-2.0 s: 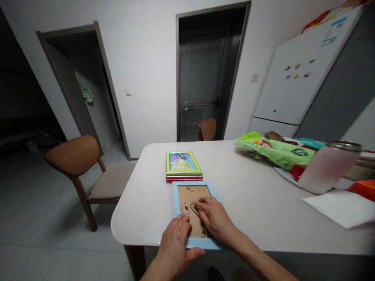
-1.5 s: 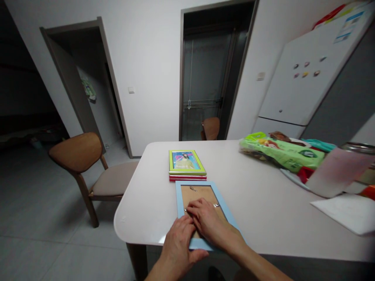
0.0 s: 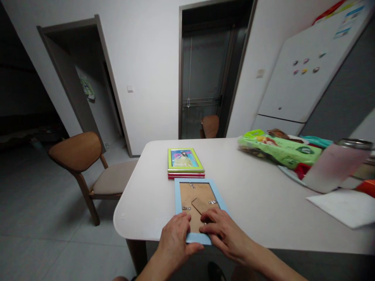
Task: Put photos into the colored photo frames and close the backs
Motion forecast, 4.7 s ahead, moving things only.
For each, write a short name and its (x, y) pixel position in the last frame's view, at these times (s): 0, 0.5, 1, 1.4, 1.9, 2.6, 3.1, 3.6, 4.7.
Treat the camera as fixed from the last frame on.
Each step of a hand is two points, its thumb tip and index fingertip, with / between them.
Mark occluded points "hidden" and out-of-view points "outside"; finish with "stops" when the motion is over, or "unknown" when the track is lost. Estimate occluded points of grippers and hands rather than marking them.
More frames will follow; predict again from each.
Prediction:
light blue photo frame: (199, 207) (208, 210) (239, 199) (265, 198) (258, 198) (259, 202) stops
lime green photo frame: (185, 160) (185, 160) (185, 160) (185, 160) (185, 160) (187, 181) (197, 211) (194, 213) (193, 211)
photo of girl in yellow dress with cream paper insert: (184, 160) (184, 160) (184, 160) (184, 160) (184, 160) (187, 181) hidden hidden hidden
left hand: (201, 250)/(194, 222) (206, 252)/(210, 230) (229, 206)/(209, 185) (249, 223)/(243, 202) (213, 203)/(203, 189) (175, 184)/(175, 181) (213, 252)/(220, 226) (214, 246)/(221, 232) (180, 226)/(173, 203)
right hand: (212, 235)/(201, 238) (237, 210)/(230, 201) (249, 201)/(247, 193) (277, 193)/(268, 186) (239, 179)/(235, 174) (186, 198)/(184, 188) (213, 196)/(204, 190) (214, 208)/(209, 197) (194, 193)/(191, 192)

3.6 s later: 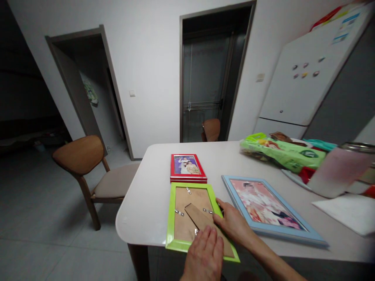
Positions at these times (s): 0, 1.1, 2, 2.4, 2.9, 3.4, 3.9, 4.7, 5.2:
lime green photo frame: (197, 218) (196, 216) (194, 216) (194, 216) (195, 217) (196, 217) (199, 220) (205, 218) (203, 213)
brown backing board with stand: (197, 218) (194, 216) (192, 216) (191, 216) (193, 216) (193, 218) (181, 211) (150, 216) (125, 213)
photo of girl in yellow dress with cream paper insert: hidden hidden hidden hidden hidden hidden (201, 193) (204, 216) (196, 205)
left hand: (219, 253)/(225, 238) (183, 231)/(176, 207) (182, 231)/(173, 207) (181, 230)/(174, 207) (181, 231)/(173, 208) (180, 230)/(171, 208) (171, 204)/(172, 204) (145, 214)/(142, 199) (210, 231)/(214, 205)
right hand: (217, 213)/(212, 201) (196, 197)/(193, 196) (177, 211)/(177, 210) (194, 226)/(185, 223) (199, 240)/(193, 239) (202, 224)/(193, 211) (194, 216)/(186, 202) (221, 207)/(218, 192) (213, 196)/(216, 182)

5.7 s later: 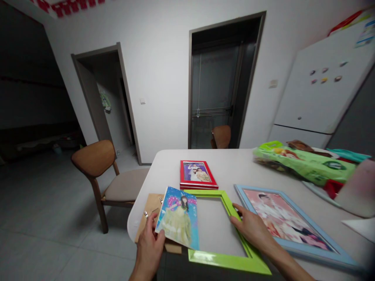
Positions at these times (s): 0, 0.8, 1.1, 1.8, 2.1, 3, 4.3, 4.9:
photo of girl in yellow dress with cream paper insert: (179, 218) (174, 219) (177, 223) (188, 227) (196, 231) (234, 239) (215, 218) (211, 222)
left hand: (161, 230)/(159, 214) (158, 220)/(153, 210) (160, 225)/(155, 216) (171, 230)/(172, 221) (184, 244)/(189, 232) (214, 249)/(229, 248) (204, 254)/(197, 226) (217, 272)/(203, 232)

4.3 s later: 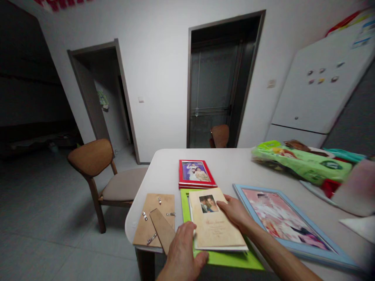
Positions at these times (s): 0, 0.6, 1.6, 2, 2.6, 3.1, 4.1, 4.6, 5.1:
brown backing board with stand: (156, 220) (156, 220) (171, 221) (208, 220) (210, 221) (211, 222) (207, 222) stops
left hand: (203, 256)/(196, 226) (216, 273)/(202, 232) (164, 245)/(164, 224) (209, 252)/(204, 229) (216, 267)/(204, 233) (213, 268)/(201, 230) (212, 272)/(198, 229) (212, 273)/(200, 234) (210, 272)/(202, 236)
right hand: (216, 202)/(211, 196) (214, 205)/(218, 202) (189, 242)/(179, 216) (233, 240)/(219, 222) (227, 223)/(219, 216) (224, 213)/(220, 217) (196, 191)/(199, 195) (194, 215)/(192, 220) (202, 226)/(195, 228)

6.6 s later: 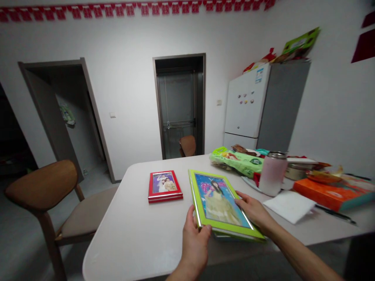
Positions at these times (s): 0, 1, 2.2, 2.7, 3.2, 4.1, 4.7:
lime green photo frame: (220, 203) (224, 213) stops
photo of girl in yellow dress with cream paper insert: (220, 202) (224, 212) stops
red photo frame: (164, 184) (164, 185) (174, 242) (172, 242) (172, 243) (169, 241) (166, 242)
brown backing board with stand: hidden hidden (159, 239) (159, 238) (157, 239) (154, 240) (149, 240)
left hand: (211, 224)/(196, 202) (160, 220)/(157, 216) (190, 276)/(191, 263) (168, 268)/(172, 249) (154, 257)/(149, 230) (151, 253)/(149, 229) unknown
right hand: (235, 198)/(232, 191) (166, 200)/(161, 196) (187, 232)/(183, 222) (188, 231)/(184, 218) (181, 225)/(178, 224) (151, 232)/(152, 235) (170, 263)/(164, 266)

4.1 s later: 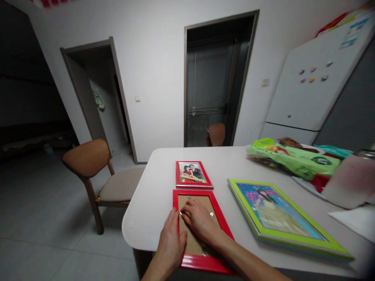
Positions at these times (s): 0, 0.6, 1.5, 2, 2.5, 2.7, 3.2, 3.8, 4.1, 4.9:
red photo frame: (202, 227) (201, 228) (207, 239) (208, 230) (209, 224) (210, 224) (206, 229) (206, 236) stops
brown backing board with stand: (200, 226) (201, 228) (186, 223) (151, 223) (144, 226) stops
purple wedding photo with cream paper insert: hidden hidden (210, 216) (206, 227) (206, 217) (202, 214) (174, 218) (177, 220) (177, 219) (180, 205)
right hand: (182, 214)/(182, 217) (205, 248)/(198, 249) (205, 219)/(200, 206) (224, 219)/(221, 204) (222, 208)/(226, 191) (218, 207)/(221, 191) (224, 215)/(221, 203) (202, 213)/(201, 201) (192, 214)/(190, 202) (188, 200)/(183, 196)

